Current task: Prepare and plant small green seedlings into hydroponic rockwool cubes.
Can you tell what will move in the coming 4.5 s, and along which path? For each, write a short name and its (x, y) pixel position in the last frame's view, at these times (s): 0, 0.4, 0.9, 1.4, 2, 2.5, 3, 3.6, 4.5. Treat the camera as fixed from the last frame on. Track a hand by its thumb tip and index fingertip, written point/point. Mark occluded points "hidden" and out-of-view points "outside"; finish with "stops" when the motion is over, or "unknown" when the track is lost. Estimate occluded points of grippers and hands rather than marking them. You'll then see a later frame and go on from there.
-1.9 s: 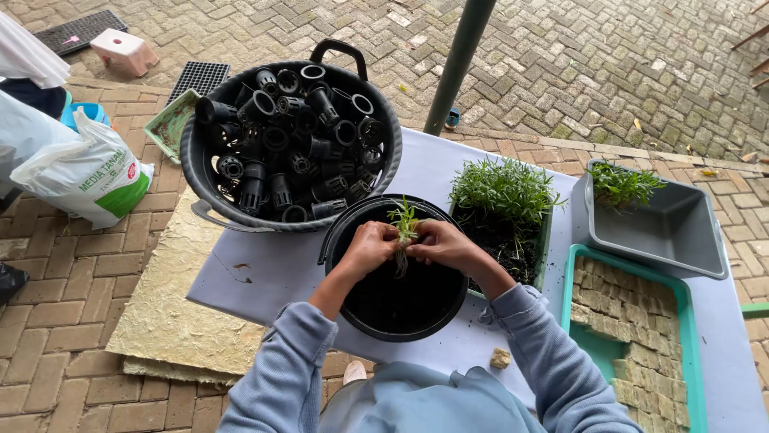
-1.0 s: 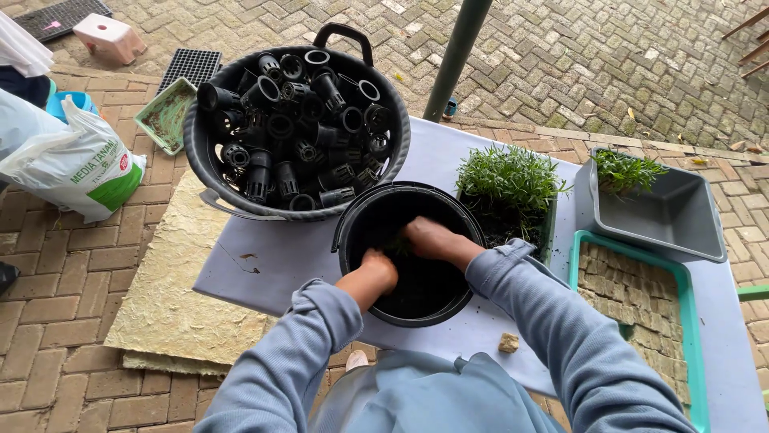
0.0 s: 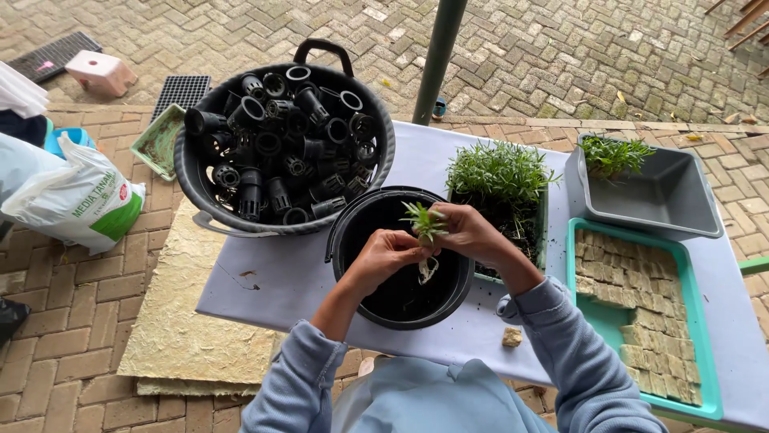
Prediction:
bunch of green seedlings: (425, 231) (406, 221) (402, 221) (400, 219) (402, 225) (403, 226) (406, 226) (390, 220) (384, 216)
left hand: (428, 251)/(432, 248) (416, 234)/(417, 235) (412, 233)/(415, 231) (415, 236)/(423, 234) (414, 240)/(418, 236) (415, 239)/(418, 239) (418, 241)/(422, 241) (398, 232)/(397, 232) (398, 228)/(390, 232)
right hand: (425, 237)/(418, 230) (425, 243)/(422, 238) (421, 251)/(419, 234) (426, 246)/(421, 232) (427, 250)/(424, 239) (431, 251)/(426, 239) (429, 251)/(429, 243) (416, 254)/(418, 247) (403, 245)/(407, 239)

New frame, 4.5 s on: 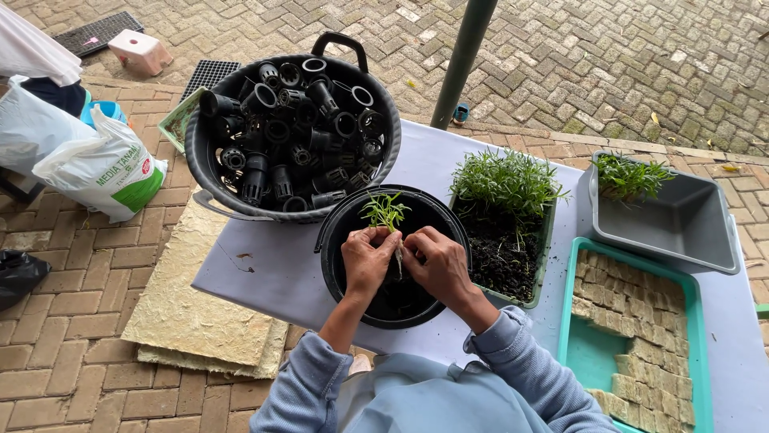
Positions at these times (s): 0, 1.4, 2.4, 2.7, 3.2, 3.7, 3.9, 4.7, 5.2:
bunch of green seedlings: (387, 219) (380, 213) (391, 218) (389, 216) (394, 219) (387, 222) (387, 224) (386, 227) (364, 234)
tan rockwool cube: hidden (496, 347) (496, 347) (496, 347) (496, 347) (496, 347) (496, 347) (489, 341) (395, 256)
left hand: (399, 233)/(391, 236) (387, 233)/(383, 230) (395, 238)/(388, 234) (394, 240)/(388, 236) (396, 243)/(390, 238) (392, 239)/(388, 235) (392, 243)/(392, 237) (399, 241)/(398, 235) (371, 245)/(365, 242)
right hand: (402, 251)/(407, 245) (389, 233)/(387, 219) (404, 217)/(403, 209) (397, 227)/(395, 217) (399, 221)/(400, 214) (424, 257)/(431, 246) (454, 269)/(459, 246) (484, 348)/(489, 328) (392, 269)/(392, 255)

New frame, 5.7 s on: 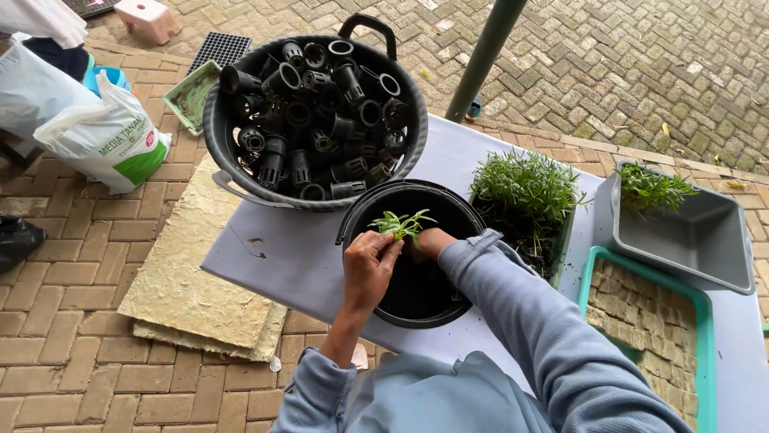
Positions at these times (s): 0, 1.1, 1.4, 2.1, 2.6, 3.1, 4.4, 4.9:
bunch of green seedlings: (400, 227) (398, 234) (431, 236) (436, 233) (446, 233) (456, 236) (447, 228) (461, 247)
tan rockwool cube: hidden (439, 246) (455, 248) (463, 245) (465, 253) (476, 252) (467, 255) (479, 268)
left hand: (400, 242)/(395, 237) (404, 246)/(401, 241) (442, 252)/(441, 246) (446, 254)/(445, 251) (450, 253)/(446, 254) (463, 252)/(463, 251) (460, 249)/(463, 246) (467, 264)/(471, 250)
right hand: (417, 251)/(420, 249) (436, 249)/(429, 237) (452, 250)/(447, 230) (456, 257)/(456, 247) (467, 256)/(461, 248) (477, 251)/(474, 236) (472, 266)/(468, 260) (472, 271)/(482, 264)

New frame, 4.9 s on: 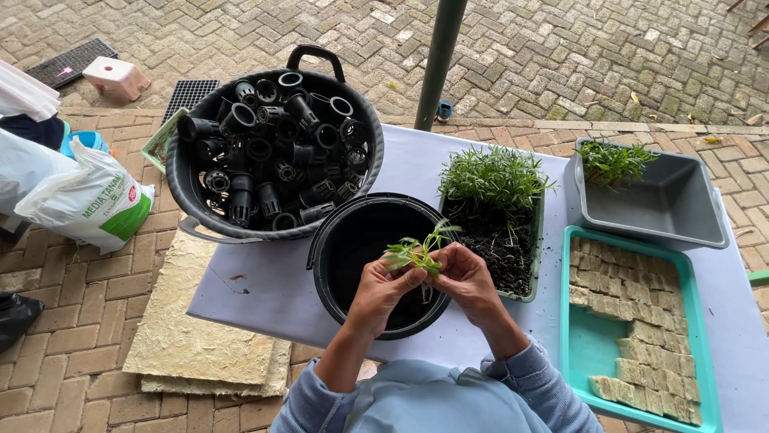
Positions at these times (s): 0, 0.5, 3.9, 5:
bunch of green seedlings: (419, 254) (411, 252) (599, 182) hidden
left hand: (422, 271)/(425, 256) (419, 271)/(417, 263) (337, 308)/(330, 309) (435, 295)/(431, 291)
right hand: (432, 275)/(440, 267) (427, 277)/(422, 257) (605, 212)/(606, 208) (547, 263)/(551, 258)

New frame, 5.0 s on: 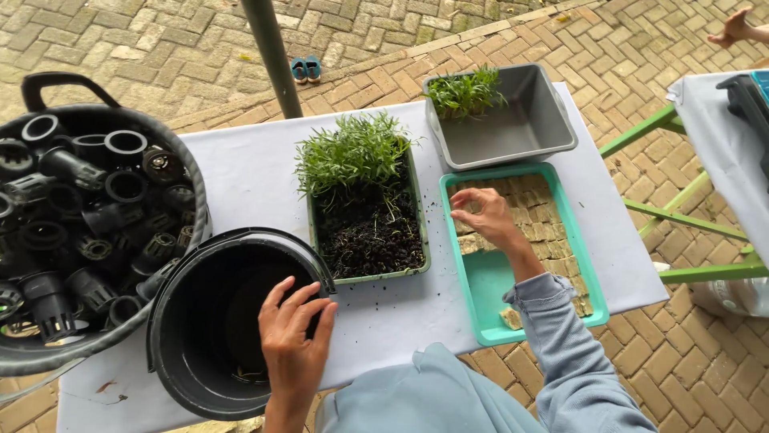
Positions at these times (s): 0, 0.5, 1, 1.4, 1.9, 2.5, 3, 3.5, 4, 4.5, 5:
few thin green seedlings: hidden hidden hidden hidden hidden (403, 168) (382, 213) (385, 224) (378, 211) (374, 208) (359, 211)
left hand: (331, 305)/(325, 302) (429, 327)/(425, 313) (429, 265)/(421, 232) (412, 193)/(398, 168) (396, 202)/(380, 178) (397, 209)/(382, 183) (376, 246)/(369, 227) (375, 240)/(371, 226) (387, 226)/(388, 228) (383, 222)/(381, 219) (370, 223)/(371, 221)
right hand: (451, 214)/(455, 206) (418, 214)/(419, 206) (396, 190)/(388, 166) (395, 189)/(390, 167) (399, 151)/(398, 151) (417, 164)/(417, 164) (397, 215)/(401, 214) (395, 219)/(391, 215) (406, 213)/(397, 196) (393, 242)/(395, 235) (400, 239)/(404, 232)

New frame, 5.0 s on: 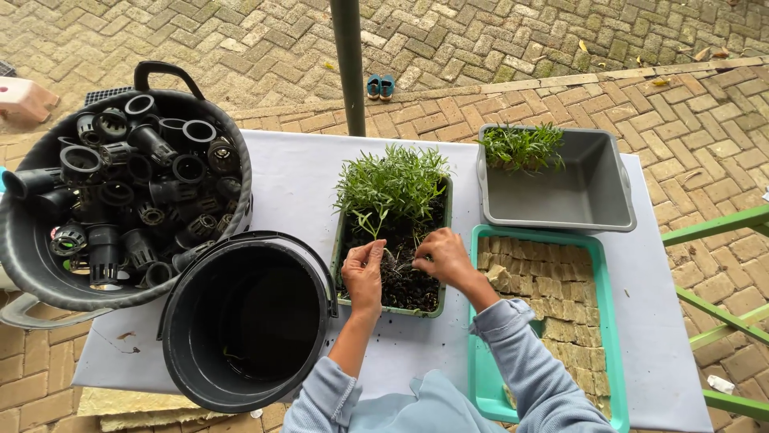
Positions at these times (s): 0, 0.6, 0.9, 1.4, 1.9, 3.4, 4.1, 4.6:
few thin green seedlings: (375, 230) (371, 235) (378, 234) (403, 233) (389, 233) (390, 233) (394, 241) (394, 238)
left hand: (382, 244)/(384, 241) (380, 256)/(381, 253) (385, 252)/(387, 249) (409, 253)/(410, 249) (398, 251)/(394, 250) (396, 252)/(396, 250) stops
right hand: (412, 264)/(417, 258) (432, 196)/(435, 190) (442, 193)/(441, 193) (412, 249)/(409, 245) (422, 250)/(424, 240) (429, 236)/(426, 229) (409, 263)/(404, 248) (408, 268)/(406, 258)

